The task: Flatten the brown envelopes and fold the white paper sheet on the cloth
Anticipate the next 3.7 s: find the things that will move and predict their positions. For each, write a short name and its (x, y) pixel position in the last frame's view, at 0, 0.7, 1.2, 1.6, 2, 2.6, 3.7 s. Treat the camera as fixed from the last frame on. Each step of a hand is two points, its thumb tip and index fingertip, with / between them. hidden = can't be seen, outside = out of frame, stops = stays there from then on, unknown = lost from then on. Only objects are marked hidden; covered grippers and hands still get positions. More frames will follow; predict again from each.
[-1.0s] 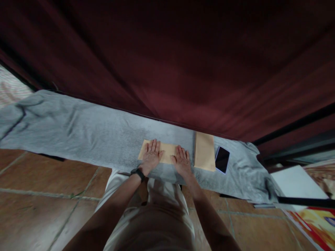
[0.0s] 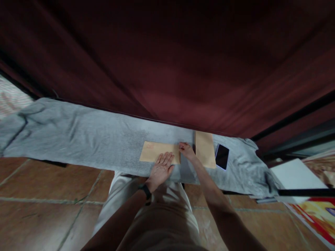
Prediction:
brown paper envelope: (160, 153) (163, 153) (171, 146) stops
left hand: (173, 167)/(174, 157) (165, 165)/(165, 153) (167, 160)/(162, 152) (164, 162)/(162, 154) (163, 159)/(164, 152) (176, 151)/(177, 143) (172, 165)/(175, 158)
right hand: (180, 149)/(177, 145) (179, 150)/(181, 151) (179, 159)/(179, 161) (180, 164)/(179, 157) (172, 172)/(171, 161) stops

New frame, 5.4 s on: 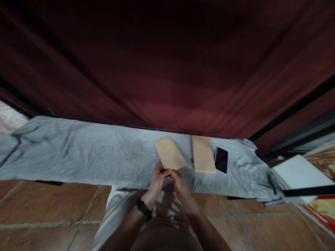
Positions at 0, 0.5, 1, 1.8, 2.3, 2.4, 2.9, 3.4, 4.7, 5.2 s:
brown paper envelope: (170, 153) (165, 157) (165, 158) (165, 158) (165, 158) (165, 158) (165, 156) (165, 152) (177, 160) (171, 159)
left hand: (170, 169)/(164, 161) (159, 171)/(156, 161) (168, 148)/(167, 141) (173, 160)/(176, 153) (173, 176)/(173, 163) (172, 180)/(172, 165) (171, 189)/(171, 173) (167, 173)/(169, 165) (170, 180)/(174, 179) (170, 180)/(172, 179)
right hand: (171, 171)/(166, 172) (171, 181)/(168, 171) (170, 181)/(167, 170) (170, 181)/(167, 171) (172, 182)/(168, 175) (173, 183)/(167, 174) (178, 172)/(176, 165) (176, 168)/(174, 164) (180, 168)/(177, 167) (180, 171)/(179, 164)

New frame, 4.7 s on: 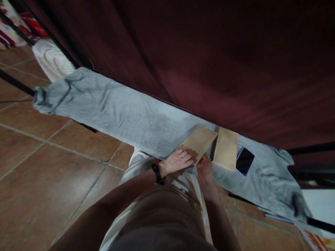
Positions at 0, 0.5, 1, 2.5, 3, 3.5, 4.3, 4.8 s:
brown paper envelope: (197, 144) (190, 142) (190, 141) (190, 141) (191, 140) (201, 139) (226, 146) (227, 147)
left hand: (187, 161)/(190, 161) (186, 160)/(188, 160) (186, 162)/(190, 159) (171, 160)/(180, 154) (183, 153)/(183, 145) (194, 149)/(190, 138) (217, 150)/(215, 141) (210, 150)/(210, 143)
right hand: (199, 153)/(197, 152) (197, 156)/(197, 149) (190, 165)/(189, 154) (189, 169)/(190, 158) (194, 157)/(196, 148) (211, 154)/(211, 146) (233, 162)/(235, 156) (247, 164)/(244, 162)

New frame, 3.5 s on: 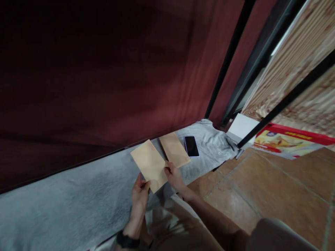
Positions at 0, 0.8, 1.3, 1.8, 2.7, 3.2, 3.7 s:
brown paper envelope: (150, 165) (173, 149) stops
smartphone in a lavender case: (191, 146) (191, 146) (190, 146) (191, 145) (148, 177) (146, 177) (145, 177)
left hand: (150, 180)/(143, 172) (170, 159)/(165, 152) (166, 164)/(163, 158) (171, 173)/(170, 162) (139, 180)/(149, 177) unknown
right hand: (166, 169)/(161, 163) (186, 156)/(184, 150) (195, 147)/(194, 147) (195, 143)/(194, 146) (159, 164)/(157, 165) (176, 142)/(176, 144) (170, 153)/(168, 150)

